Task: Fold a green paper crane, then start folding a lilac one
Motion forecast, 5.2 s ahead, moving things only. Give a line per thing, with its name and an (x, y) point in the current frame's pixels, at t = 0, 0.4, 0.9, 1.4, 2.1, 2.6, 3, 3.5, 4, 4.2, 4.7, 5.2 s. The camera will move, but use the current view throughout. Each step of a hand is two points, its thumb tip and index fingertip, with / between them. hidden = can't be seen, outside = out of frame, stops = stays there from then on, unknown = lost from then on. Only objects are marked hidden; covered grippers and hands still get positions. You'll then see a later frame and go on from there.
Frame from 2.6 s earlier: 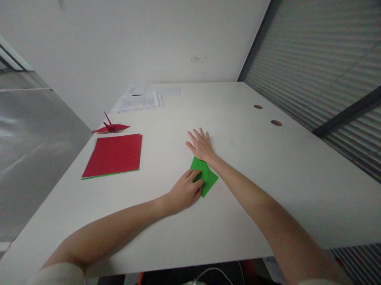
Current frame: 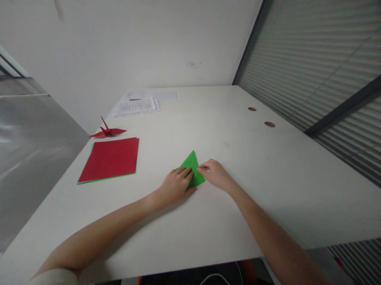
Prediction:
green origami paper: (193, 170) (191, 169) (189, 162) (196, 176) (197, 175) (196, 175) (196, 175) (188, 168) (189, 166) (189, 166) (192, 167) (192, 167)
left hand: (196, 188)/(194, 174) (200, 183)/(195, 166) (182, 166)/(184, 147) (188, 175)/(196, 165) (195, 197)/(201, 173) (195, 192)/(199, 171) (189, 180)/(199, 171) (182, 167)/(187, 163) (179, 162)/(186, 156) (178, 165)/(186, 158) (184, 173)/(187, 155) (187, 174)/(188, 155)
right hand: (198, 168)/(197, 171) (197, 159)/(193, 163) (207, 155)/(204, 144) (203, 167)/(198, 153) (204, 191)/(198, 184) (201, 181)/(204, 183) (201, 175)/(203, 178) (187, 180)/(189, 178) (187, 187)/(190, 175) (186, 192)/(187, 174) (185, 195)/(186, 175) (185, 180)/(186, 171)

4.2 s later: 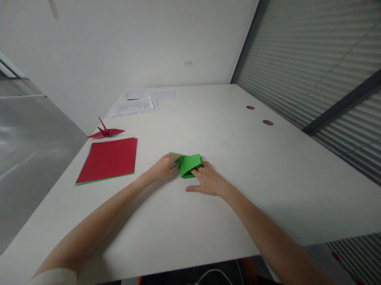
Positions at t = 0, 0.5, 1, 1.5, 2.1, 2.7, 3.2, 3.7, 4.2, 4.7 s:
green origami paper: (188, 165) (191, 166) (191, 166) (192, 166) (191, 166) (191, 167) (191, 165) (195, 174) (188, 176) (187, 179)
left hand: (177, 164)/(185, 158) (183, 172)/(186, 154) (186, 174)/(187, 154) (187, 171)/(189, 159) (188, 173)/(190, 159) (191, 175)/(190, 160) (192, 175)/(193, 158) (190, 174)/(197, 163) (184, 162)/(191, 157) (184, 160)/(191, 156)
right hand: (185, 191)/(187, 173) (184, 194)/(185, 174) (183, 179)/(185, 170) (186, 173)/(187, 174) (183, 173)/(190, 181) (192, 164)/(201, 175) (187, 173)/(184, 171) (199, 163)/(197, 160) (195, 165)/(197, 166) (193, 169)/(197, 170)

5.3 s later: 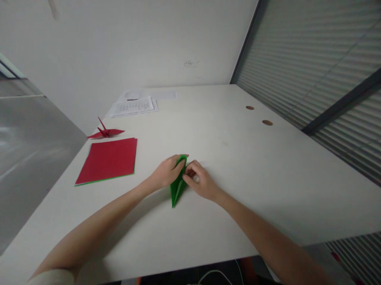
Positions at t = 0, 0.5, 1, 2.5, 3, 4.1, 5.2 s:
green origami paper: (178, 180) (177, 175) (179, 175) (181, 178) (183, 175) (186, 166) (195, 168)
left hand: (185, 160)/(190, 161) (178, 165)/(185, 163) (183, 165)/(187, 164) (186, 164)/(190, 161) (186, 168)/(194, 164) (178, 153)/(183, 157) (192, 172)/(190, 159)
right hand: (184, 176)/(186, 176) (183, 180)/(186, 167) (185, 174)/(188, 162) (188, 175)/(185, 165) (190, 175)/(187, 165) (194, 169)/(192, 158) (197, 162)/(202, 173)

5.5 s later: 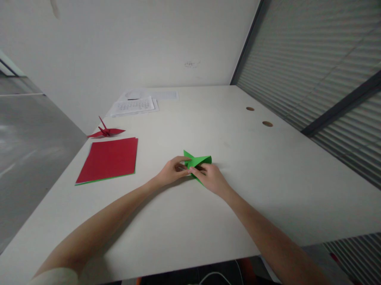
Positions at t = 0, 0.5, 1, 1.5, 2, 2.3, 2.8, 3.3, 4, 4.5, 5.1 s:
green origami paper: (196, 165) (196, 166) (197, 175) (196, 174) (196, 172) (198, 177) (198, 180) (197, 178) (198, 186) stops
left hand: (193, 171)/(192, 160) (192, 173)/(191, 157) (195, 173)/(193, 160) (191, 175)/(192, 161) (193, 170)/(193, 163) (194, 173)/(194, 166) (195, 174)/(198, 162) (194, 171)/(197, 162) (197, 174)/(201, 170) stops
right hand: (190, 169)/(189, 170) (188, 172)/(187, 166) (191, 169)/(190, 168) (194, 170)/(193, 174) (196, 165)/(194, 165) (199, 161)/(201, 164) (197, 164)/(199, 167) (202, 161)/(203, 163) (200, 163)/(202, 164) (197, 162)/(197, 163) (198, 161)/(197, 162)

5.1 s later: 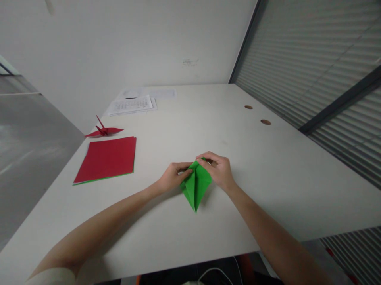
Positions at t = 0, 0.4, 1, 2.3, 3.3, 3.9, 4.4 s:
green origami paper: (196, 182) (197, 182) (198, 183) (197, 182) (193, 169) (190, 168) (189, 170)
left hand: (193, 170)/(199, 167) (192, 171)/(200, 168) (195, 171)/(201, 171) (195, 172)/(201, 169) (190, 165)/(191, 160) (190, 162)/(191, 155) (188, 161)/(188, 154)
right hand: (197, 159)/(195, 160) (197, 159)/(197, 161) (198, 158)/(198, 161) (200, 157)/(198, 159) (210, 150)/(201, 145) (192, 165)/(191, 157) (193, 169)/(191, 157)

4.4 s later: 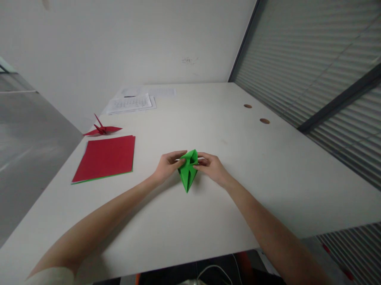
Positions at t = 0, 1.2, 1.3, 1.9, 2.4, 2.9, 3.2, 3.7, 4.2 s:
green origami paper: (188, 169) (188, 174) (188, 174) (189, 175) (187, 175) (187, 180) (187, 182) (192, 183) (194, 184)
left hand: (187, 160)/(188, 153) (190, 176)/(196, 166) (186, 173)/(192, 169) (182, 165)/(184, 152) (187, 164)/(188, 162) (189, 162)/(188, 162) (190, 161)/(187, 165) stops
right hand: (192, 167)/(190, 155) (195, 172)/(189, 168) (195, 172)/(188, 169) (191, 174)/(193, 170) (191, 173)/(186, 165) (190, 166)/(187, 167) (191, 165)/(192, 164) (193, 164)/(194, 167) (190, 166)/(187, 168)

